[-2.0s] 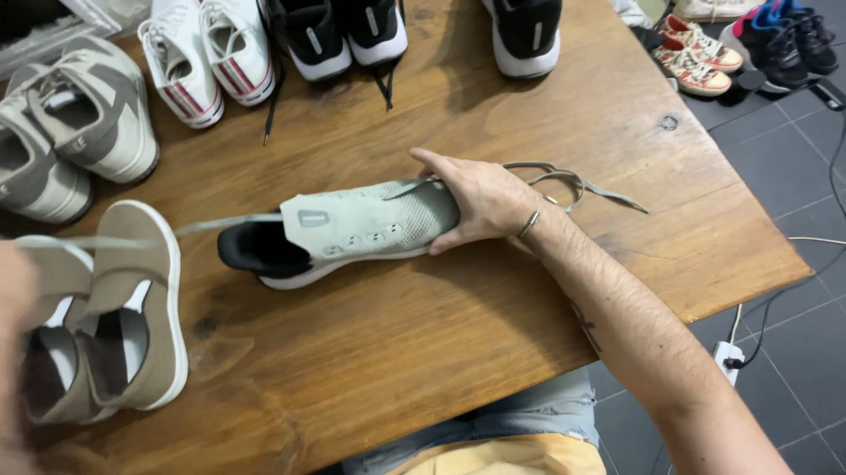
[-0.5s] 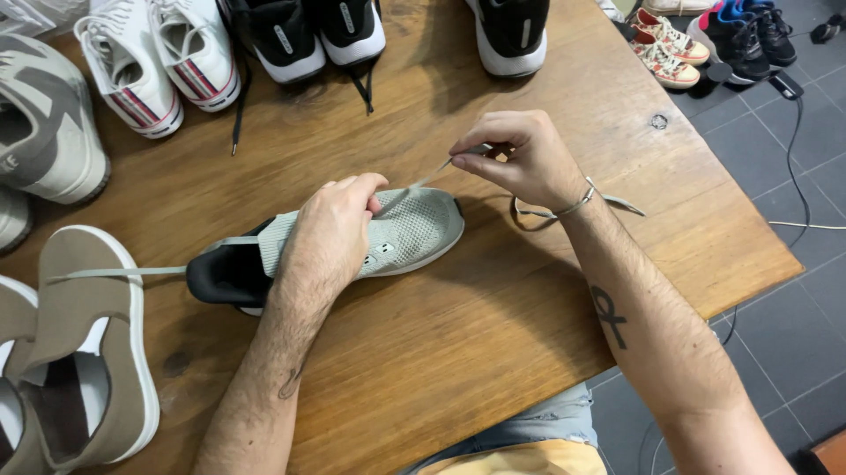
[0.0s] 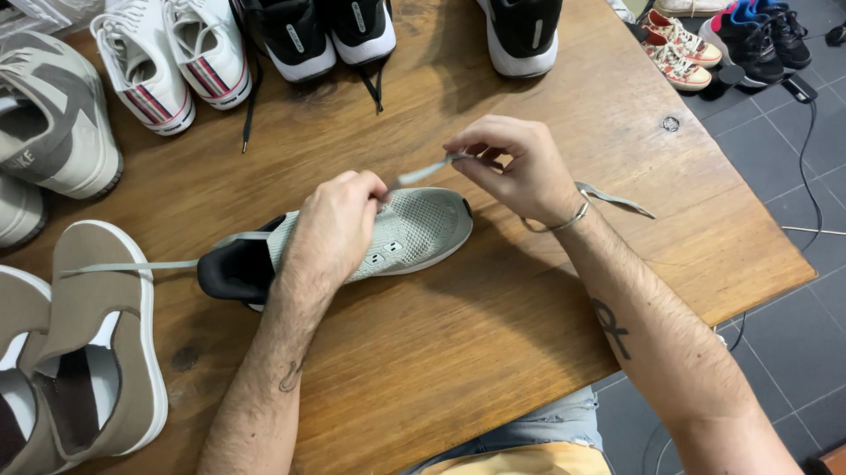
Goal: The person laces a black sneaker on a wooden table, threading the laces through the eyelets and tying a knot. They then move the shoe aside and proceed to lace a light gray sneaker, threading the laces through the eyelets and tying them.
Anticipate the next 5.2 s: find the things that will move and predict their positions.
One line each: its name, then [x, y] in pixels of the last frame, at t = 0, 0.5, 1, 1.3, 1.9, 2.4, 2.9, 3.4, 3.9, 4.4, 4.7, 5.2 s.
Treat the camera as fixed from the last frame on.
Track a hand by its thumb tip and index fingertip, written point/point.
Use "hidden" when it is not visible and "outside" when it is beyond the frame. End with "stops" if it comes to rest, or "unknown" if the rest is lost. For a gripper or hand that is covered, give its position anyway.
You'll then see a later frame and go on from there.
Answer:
light gray knit sneaker: [344, 243] [343, 243] [340, 245] [342, 244] [342, 246] [342, 245] [336, 246] [336, 247] [328, 259] stops
gray shoelace: [423, 173] [420, 176] [408, 199] [408, 198] [407, 193] [410, 190] [412, 215] [395, 261] [399, 275] [406, 273] [402, 273] [415, 260]
left hand: [375, 203]/[384, 202] [377, 213]/[383, 194] [388, 216]/[381, 208] [371, 210]/[388, 194] [382, 212]/[373, 211] [375, 211]/[373, 215] [379, 218]/[382, 219] [361, 215]/[380, 222] [395, 302]/[387, 299] [413, 298]/[420, 305] [420, 309]/[419, 316] [405, 335]/[411, 362]
right hand: [453, 159]/[449, 150] [450, 174]/[442, 159] [433, 191]/[435, 195] [437, 177]/[441, 183] [436, 178]/[438, 182] [437, 181]/[443, 185] [435, 224]/[444, 223] [418, 317]/[421, 307] [418, 251]/[422, 260] [415, 299]/[411, 300] [408, 289]/[416, 293] [423, 210]/[421, 218]

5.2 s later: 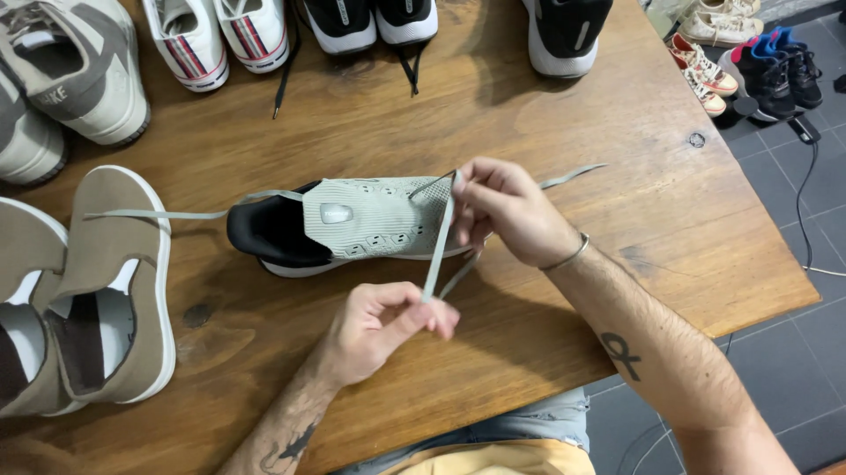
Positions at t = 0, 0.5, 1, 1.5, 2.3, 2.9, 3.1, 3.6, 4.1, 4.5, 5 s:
gray shoelace: [442, 237] [421, 281] [430, 267] [429, 258] [417, 257] [411, 256] [412, 254] [410, 260] [411, 260] [416, 265] [438, 222]
left hand: [432, 305]/[434, 333] [418, 288]/[428, 303] [422, 284]/[425, 307] [419, 288]/[415, 304] [409, 276]/[411, 290] [405, 273]/[408, 286] [402, 275]/[407, 288] [405, 271]/[414, 285] [406, 271]/[415, 282] [406, 270]/[414, 286] [392, 274]/[405, 297]
right hand: [454, 190]/[449, 198] [426, 265]/[400, 257] [442, 224]/[409, 220] [456, 210]/[440, 205] [439, 225]/[425, 232] [437, 228]/[427, 226] [438, 228]/[431, 225] [422, 252]/[412, 248] [432, 252]/[410, 247] [425, 256]/[421, 251] [488, 153]/[483, 147]

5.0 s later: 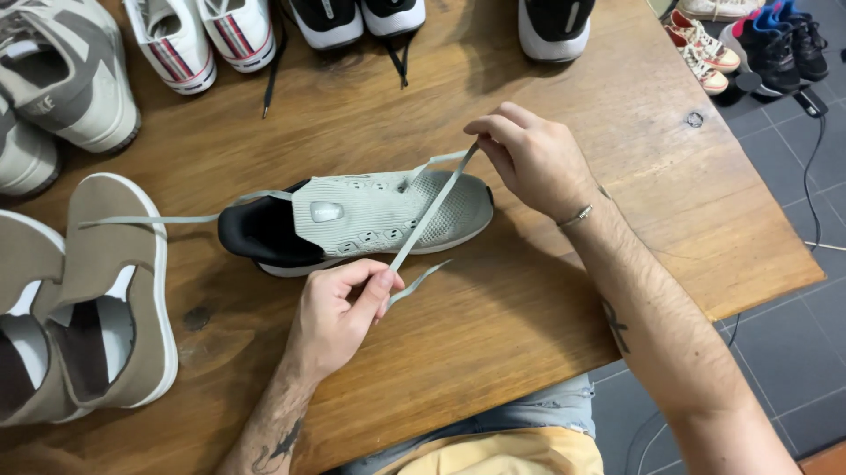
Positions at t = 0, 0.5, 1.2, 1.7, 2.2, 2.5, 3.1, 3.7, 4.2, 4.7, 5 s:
gray shoelace: [431, 214] [410, 270] [434, 202] [480, 185] [486, 179] [484, 180] [488, 177] [469, 156] [458, 158] stops
left hand: [385, 268]/[400, 290] [397, 273]/[404, 296] [388, 271]/[399, 287] [407, 280]/[410, 293] [399, 274]/[405, 273] [403, 273]/[410, 270] [401, 276]/[407, 268] [336, 174]/[369, 184] [360, 206]/[379, 205] [360, 195]/[380, 185] [361, 198]/[383, 186]
right hand: [479, 140]/[473, 135] [416, 268]/[409, 263] [493, 121]/[485, 124] [404, 281]/[398, 266] [413, 272]/[413, 265] [416, 279]/[412, 266] [411, 273]/[408, 269] [431, 218]/[435, 215] [431, 234]/[435, 229] [426, 231]/[431, 229] [425, 233]/[430, 233]

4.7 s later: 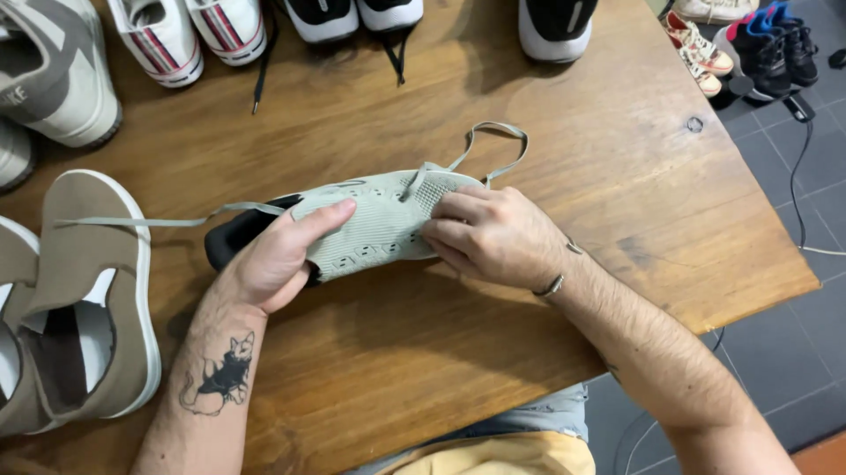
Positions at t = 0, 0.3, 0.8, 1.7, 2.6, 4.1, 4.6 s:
light gray knit sneaker: [354, 227] [352, 227] [353, 229] [363, 224] [351, 229] [351, 234] [326, 228]
gray shoelace: [459, 160] [455, 159] [456, 162] [465, 152] [433, 157] [419, 247] [424, 209]
left hand: [359, 198]/[379, 188] [360, 202]/[382, 189] [356, 204]/[381, 196] [299, 212]/[334, 205] [324, 218]/[346, 203] [331, 288]/[287, 282] [334, 257]/[297, 289]
right hand: [427, 237]/[432, 234] [425, 239]/[431, 238] [427, 243]/[429, 244] [418, 234]/[421, 229] [504, 234]/[516, 206] [441, 264]/[463, 178] [466, 187]/[469, 177]

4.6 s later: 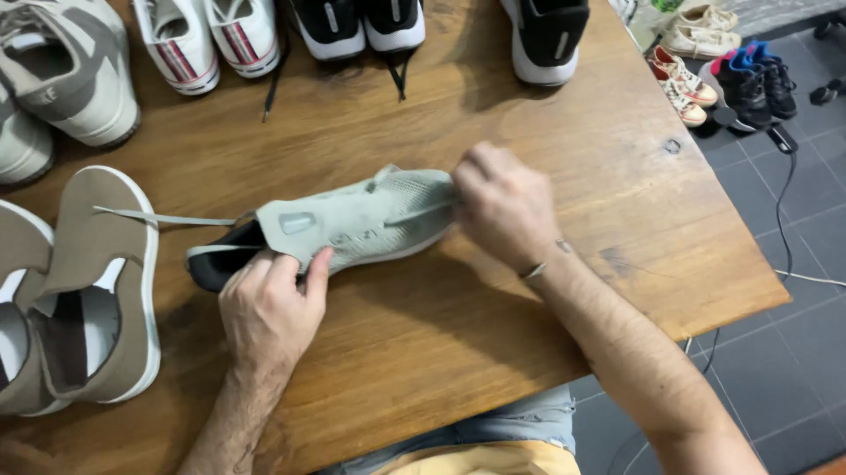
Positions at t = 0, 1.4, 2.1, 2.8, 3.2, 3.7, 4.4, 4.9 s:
light gray knit sneaker: [328, 227] [332, 240] [334, 241] [341, 236] [328, 242] [322, 255] [437, 249] [500, 268]
gray shoelace: [420, 212] [228, 264] [178, 247] [136, 245] [151, 252] [170, 262] [315, 240] [342, 247]
left hand: [334, 253]/[297, 282] [169, 282]/[172, 304] outside [325, 250]/[343, 233] [354, 301]/[361, 289] [370, 280]/[364, 280] [233, 249]/[237, 258] [226, 248]/[241, 243]
right hand: [460, 193]/[462, 184] [425, 268]/[417, 181] [427, 294]/[429, 208] [423, 285]/[403, 192] [427, 269]/[399, 181] [428, 265]/[396, 186] [532, 298]/[502, 207] [701, 311]/[701, 332]

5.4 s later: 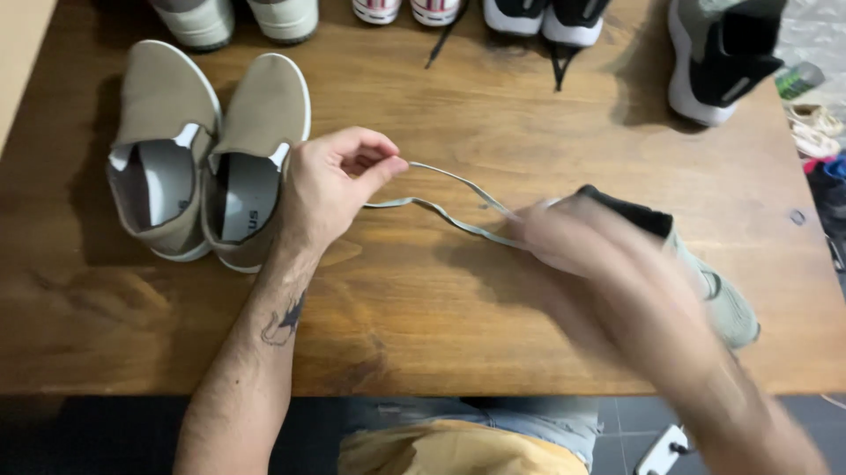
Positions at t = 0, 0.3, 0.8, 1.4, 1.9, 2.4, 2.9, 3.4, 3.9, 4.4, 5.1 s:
gray shoelace: [456, 218] [455, 239] [475, 241] [491, 243] [461, 229] [442, 211] [435, 232] [439, 236] [444, 235] [444, 239] [488, 227]
left hand: [401, 163]/[397, 153] [410, 185]/[411, 174] [332, 175]/[332, 172] [362, 171]/[350, 141] [360, 180]/[361, 180] [363, 192]/[366, 190] [441, 197]/[439, 175] [441, 193]/[440, 187] [448, 202]/[444, 194] [446, 204]/[441, 196] [406, 142]/[405, 147]
right hand: [536, 264]/[530, 208] [422, 201]/[419, 190] [475, 156]/[469, 145] [514, 153]/[513, 139] [471, 185]/[473, 169] [459, 194]/[458, 181] [441, 194]/[446, 181] [452, 206]/[452, 194] [458, 202]/[463, 194] [461, 208]/[463, 195] [651, 290]/[695, 247]

